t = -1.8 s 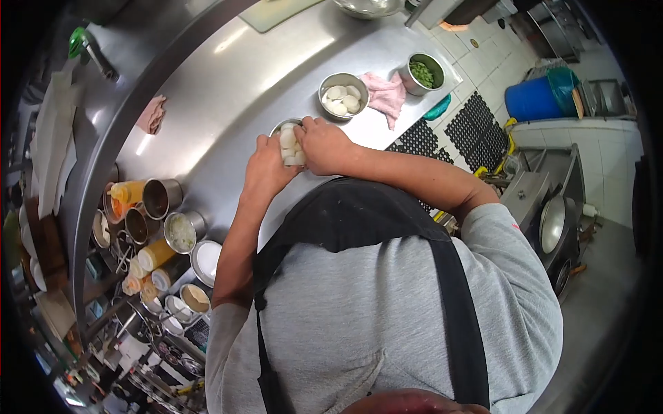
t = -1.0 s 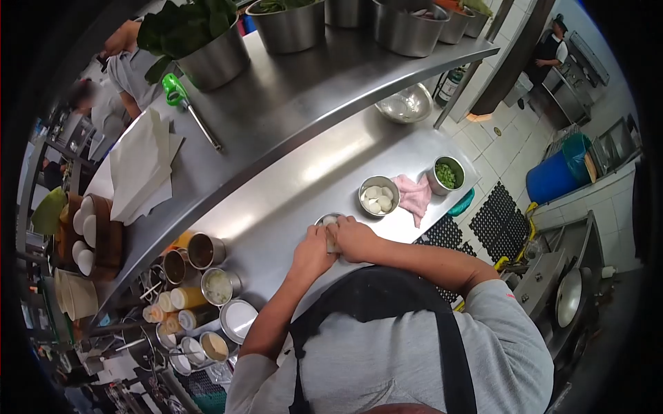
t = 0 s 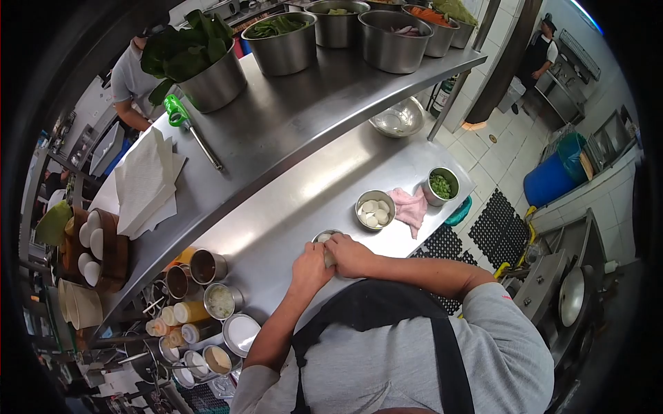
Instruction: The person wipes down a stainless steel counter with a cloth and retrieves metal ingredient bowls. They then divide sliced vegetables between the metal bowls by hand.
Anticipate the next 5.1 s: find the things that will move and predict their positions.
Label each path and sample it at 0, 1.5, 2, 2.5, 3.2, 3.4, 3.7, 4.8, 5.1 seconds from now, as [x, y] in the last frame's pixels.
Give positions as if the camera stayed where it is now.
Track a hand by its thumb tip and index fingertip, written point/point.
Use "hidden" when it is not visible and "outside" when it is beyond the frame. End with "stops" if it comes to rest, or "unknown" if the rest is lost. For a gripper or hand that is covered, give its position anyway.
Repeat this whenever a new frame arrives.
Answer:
handful of white vegetable slices: [328, 252] [368, 212] hidden hidden hidden hidden hidden hidden hidden
left hand: [331, 268]/[322, 247] [353, 216]/[352, 197] [322, 241]/[317, 231] [314, 252]/[310, 245] [327, 268]/[317, 248] [330, 270]/[320, 245] [320, 270]/[307, 246] [317, 270]/[308, 255] [321, 271]/[312, 256]
right hand: [337, 264]/[330, 247] [375, 216]/[366, 195] [372, 218]/[368, 217] [372, 212]/[366, 209] [343, 257]/[332, 241] [342, 264]/[328, 243] [339, 270]/[321, 249] [331, 260]/[326, 255] [330, 253]/[326, 248]

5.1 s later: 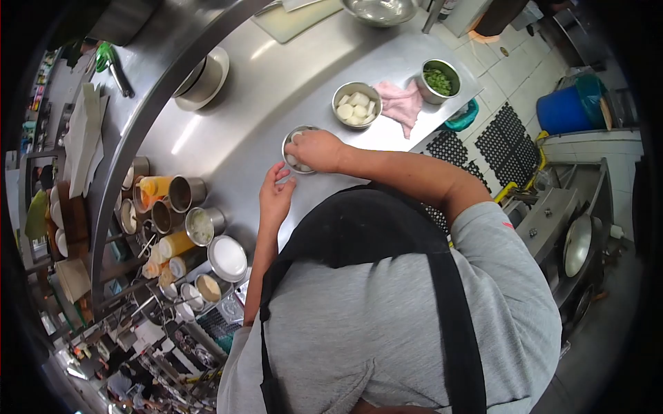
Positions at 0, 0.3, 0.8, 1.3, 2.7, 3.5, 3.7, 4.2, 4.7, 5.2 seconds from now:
left hand: [294, 179]/[283, 162] [293, 181]/[283, 165] [287, 176]/[276, 161] [294, 172]/[285, 152] [299, 175]/[285, 152] [306, 171]/[290, 145] [305, 172]/[289, 145] stops
right hand: [303, 157]/[298, 151] [302, 131]/[302, 121] [352, 80]/[353, 73] [310, 162]/[301, 155] [311, 167]/[304, 158] [317, 164]/[315, 164] [309, 149]/[307, 147] [349, 86]/[353, 82] [346, 114]/[344, 111] [310, 146]/[299, 137]

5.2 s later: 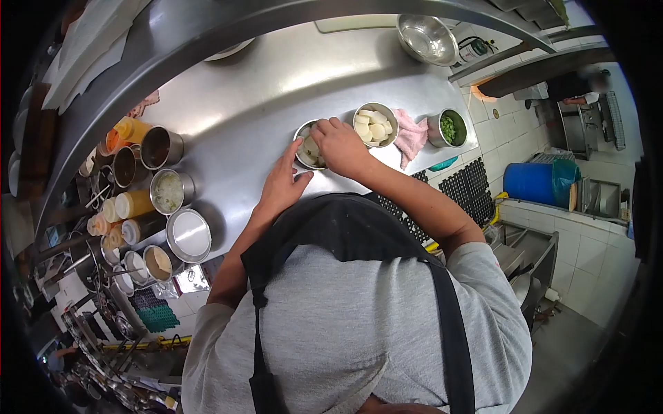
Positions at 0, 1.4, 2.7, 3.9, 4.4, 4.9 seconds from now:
handful of white vegetable slices: hidden hidden hidden hidden [312, 143] [373, 125]
left hand: [310, 174]/[299, 139] [296, 163]/[300, 126] [296, 165]/[297, 128] [303, 177]/[293, 146] [305, 174]/[293, 145] [306, 172]/[293, 145]
right hand: [324, 146]/[316, 133] [307, 177]/[308, 161] [363, 139]/[376, 112] [309, 171]/[309, 151] [298, 165]/[306, 151] [366, 120]/[378, 115]

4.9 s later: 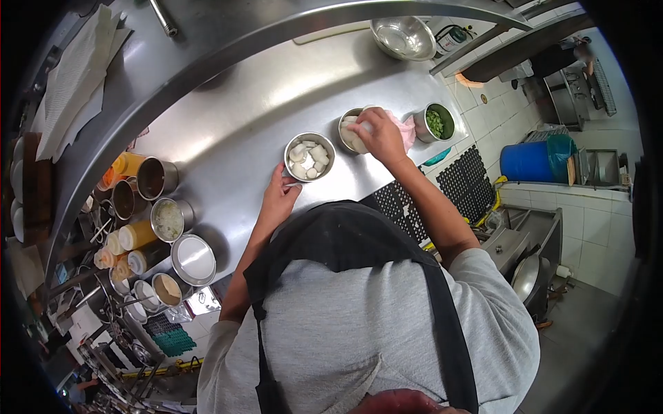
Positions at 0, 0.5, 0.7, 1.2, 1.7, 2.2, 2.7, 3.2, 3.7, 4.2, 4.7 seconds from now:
handful of white vegetable slices: hidden hidden hidden hidden hidden hidden hidden [305, 162] [370, 108] [361, 128] hidden
left hand: [298, 186]/[283, 161] [297, 189]/[285, 165] [295, 190]/[282, 167] [293, 182]/[279, 161] [305, 185]/[295, 166] [306, 181]/[300, 176] [303, 182]/[300, 178] [303, 183]/[291, 166] [301, 183]/[290, 169] stops
right hand: [350, 128]/[361, 121] [348, 130]/[352, 118] [355, 125]/[361, 107] [318, 160]/[321, 128] [281, 166]/[305, 149] [298, 177]/[303, 157] [288, 184]/[302, 169] [284, 179]/[299, 164] [348, 113]/[363, 96] [368, 115]/[376, 89] [350, 130]/[357, 106]

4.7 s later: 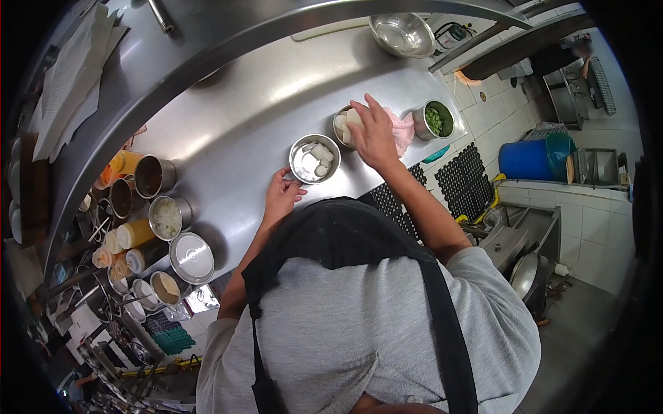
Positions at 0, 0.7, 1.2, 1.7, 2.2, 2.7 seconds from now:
handful of white vegetable slices: [318, 160] [318, 160] [318, 159] [318, 158] [317, 156] [348, 115]
left hand: [298, 180]/[290, 169] [299, 179]/[292, 170] [296, 153]/[294, 141] [301, 141]/[303, 132] [290, 132]/[295, 137] [273, 142]/[285, 146]
right hand: [348, 127]/[355, 103] [337, 131]/[345, 105] [320, 188]/[308, 169] [313, 190]/[310, 176] [311, 167]/[306, 160] [350, 122]/[353, 105]

